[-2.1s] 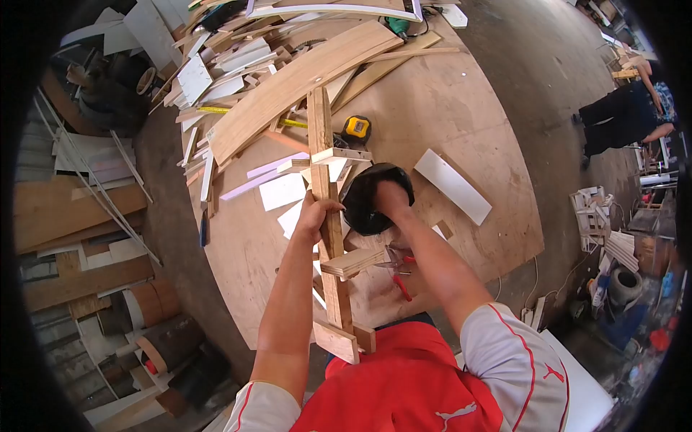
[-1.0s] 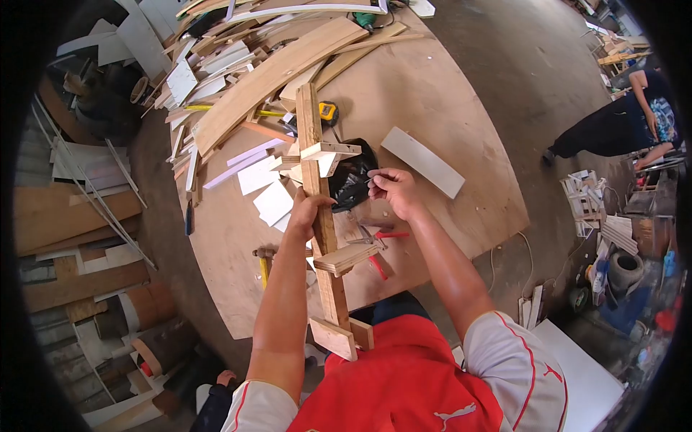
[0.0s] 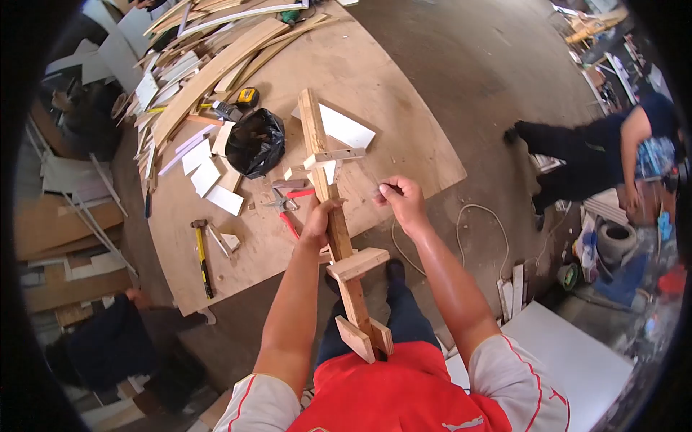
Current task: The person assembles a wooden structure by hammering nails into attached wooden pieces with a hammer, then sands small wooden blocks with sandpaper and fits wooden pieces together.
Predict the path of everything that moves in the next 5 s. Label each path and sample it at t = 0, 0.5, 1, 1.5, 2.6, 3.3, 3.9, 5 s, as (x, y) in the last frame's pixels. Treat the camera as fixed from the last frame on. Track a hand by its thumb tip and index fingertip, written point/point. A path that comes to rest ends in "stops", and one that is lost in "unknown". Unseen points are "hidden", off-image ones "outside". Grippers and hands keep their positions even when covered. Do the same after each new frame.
wooden beam assembly with cross blocks: (336, 227) (294, 222) (240, 203) (230, 190) (230, 194) stops
small metal nail: (386, 187) (335, 164) hidden hidden hidden hidden hidden hidden
left hand: (338, 199)/(334, 190) (285, 195)/(278, 190) (233, 183)/(232, 184) (226, 174)/(224, 174) (226, 176)/(225, 175) stops
right hand: (381, 184)/(379, 184) (333, 164)/(329, 163) (253, 143)/(253, 143) (253, 142)/(257, 140) (268, 135)/(268, 134) (265, 139)/(266, 136) (262, 141)/(262, 141) (260, 142)/(260, 140)

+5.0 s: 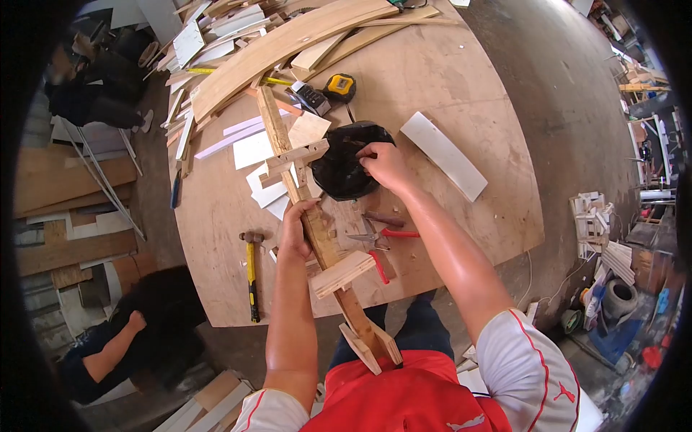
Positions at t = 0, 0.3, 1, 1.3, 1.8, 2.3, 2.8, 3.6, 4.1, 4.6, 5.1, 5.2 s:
wooden beam assembly with cross blocks: (318, 230) (316, 230) (315, 229) (314, 228) (313, 229) (319, 237) (323, 247) (329, 257) (389, 293) (464, 329) (466, 320) (470, 321)
small metal nail: hidden hidden hidden hidden hidden hidden hidden (369, 166) (463, 236) (498, 311) (491, 301) (491, 303)
left hand: (308, 199)/(313, 201) (309, 200)/(313, 203) (307, 199)/(314, 202) (311, 201)/(312, 199) (307, 200)/(313, 203) (314, 213)/(314, 208) (317, 223)/(320, 216) (320, 231)/(325, 226) (381, 263)/(385, 261) (471, 304)/(464, 296) (470, 296)/(466, 286) (474, 298)/(470, 288)
right hand: (363, 160)/(360, 156) (353, 169)/(353, 163) (364, 151)/(365, 144) (362, 154)/(355, 149) (370, 158)/(367, 155) (361, 165)/(355, 161) (364, 161)/(363, 160) (370, 167)/(364, 163) (455, 235)/(452, 231) (499, 311)/(498, 309) (495, 297)/(495, 296) (497, 298)/(496, 296)

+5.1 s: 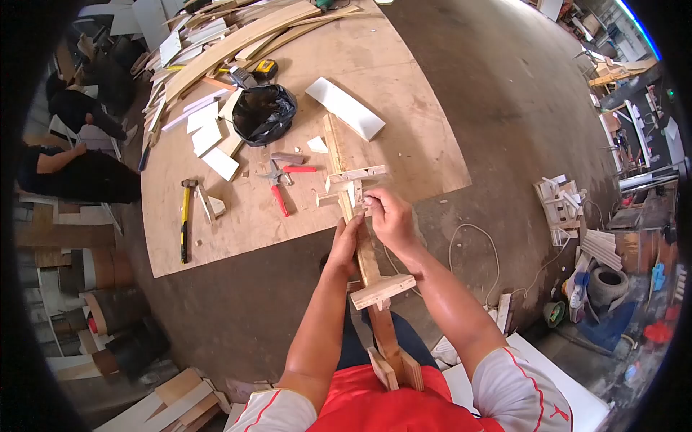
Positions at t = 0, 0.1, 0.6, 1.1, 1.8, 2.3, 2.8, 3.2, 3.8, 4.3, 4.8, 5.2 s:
wooden beam assembly with cross blocks: (364, 248) (369, 250) (378, 282) (362, 296) (361, 277) (361, 275) (361, 275) (361, 275) (360, 274) (361, 274) (354, 271) (348, 264)
small metal nail: (365, 201) (369, 206) (379, 241) (361, 260) (359, 248) (357, 249) (358, 249) (358, 250) stops
left hand: (358, 213)/(361, 211) (362, 215)/(365, 213) (375, 250)/(374, 247) (358, 261)/(362, 264) (357, 249)/(362, 253) (357, 251)/(361, 253) (357, 252)/(361, 252) (358, 252)/(362, 250) (358, 252)/(362, 249) (359, 255)/(361, 252) (352, 258)/(351, 249) (224, 239)/(216, 238)
right hand: (371, 197)/(369, 194) (375, 199)/(373, 197) (384, 238)/(384, 235) (366, 256)/(365, 253) (363, 248)/(364, 245) (361, 250)/(361, 248) stops

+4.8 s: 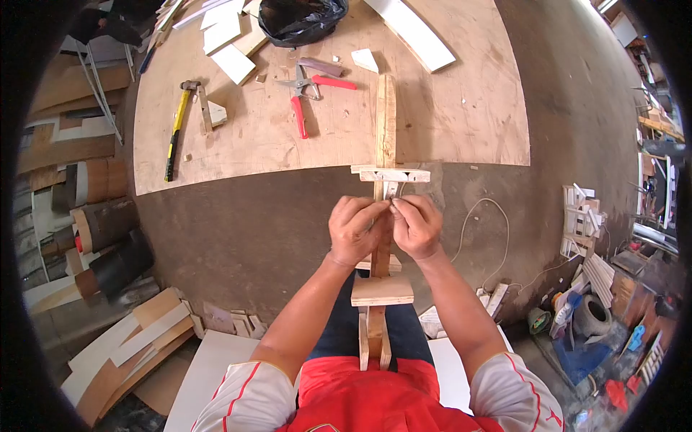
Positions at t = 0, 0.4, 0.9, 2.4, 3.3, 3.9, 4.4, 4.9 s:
wooden beam assembly with cross blocks: (382, 233) (376, 222) (373, 217) (389, 221) stops
yellow and black hammer: (177, 127) (177, 127) (178, 122) (448, 118) (438, 116) (438, 116) (431, 117) (493, 174)
left hand: (382, 213)/(386, 203) (216, 157)/(206, 155) (180, 151)/(166, 152) (409, 115)/(406, 94) (386, 206)/(391, 200) stops
right hand: (394, 205)/(397, 201) (393, 205)/(394, 202) (393, 203)/(392, 199) (395, 207)/(396, 201) (402, 215)/(414, 197) (417, 184)/(420, 170) (439, 107)/(438, 111) (489, 156)/(505, 141)

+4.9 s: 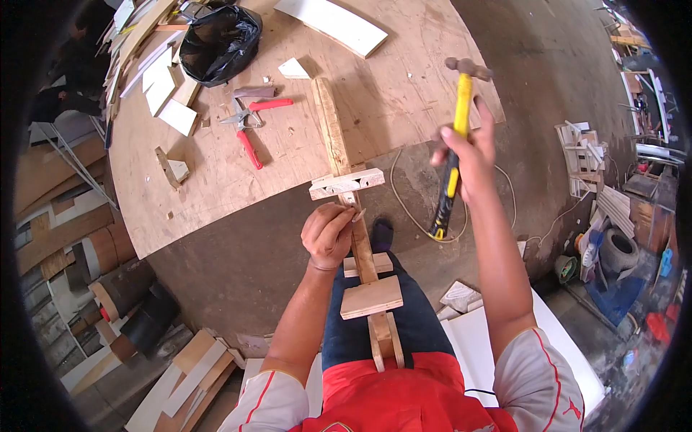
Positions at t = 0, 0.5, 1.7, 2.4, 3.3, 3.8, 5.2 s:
yellow and black hammer: (456, 149) (435, 231) (417, 251) (417, 255) (410, 255) (418, 242) (417, 265)
left hand: (353, 212)/(351, 212) (353, 213)/(352, 212) (356, 220)/(346, 207) (358, 182)/(358, 173) stops
right hand: (444, 131)/(461, 107) (427, 238)/(433, 227) (412, 257)/(410, 233) (413, 263)/(409, 241) (408, 262)/(401, 236) (419, 248)/(395, 235) (411, 271)/(403, 245)

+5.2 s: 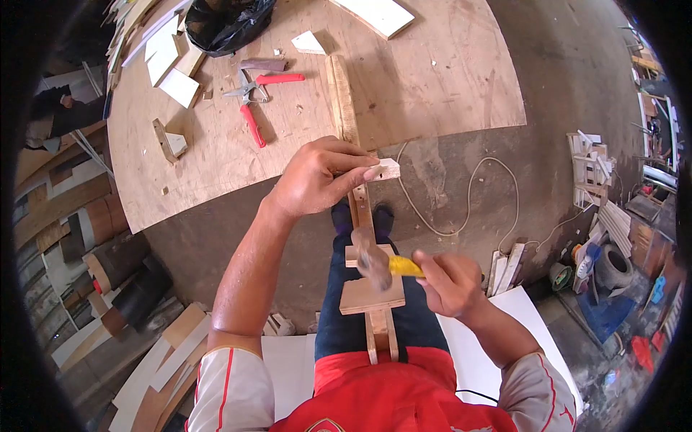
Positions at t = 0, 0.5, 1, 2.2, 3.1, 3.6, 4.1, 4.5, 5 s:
yellow and black hammer: (426, 270) (419, 249) (423, 275) (418, 240) (419, 246) (418, 251) (422, 235) (422, 231) (436, 238)
right hand: (417, 274)/(415, 249) (417, 258)/(410, 230) (414, 273)/(408, 244) (415, 255)/(406, 236) (415, 244)/(407, 222) (419, 251)/(408, 230) (417, 244)/(410, 219) (416, 245)/(408, 221) (435, 244)/(435, 219)

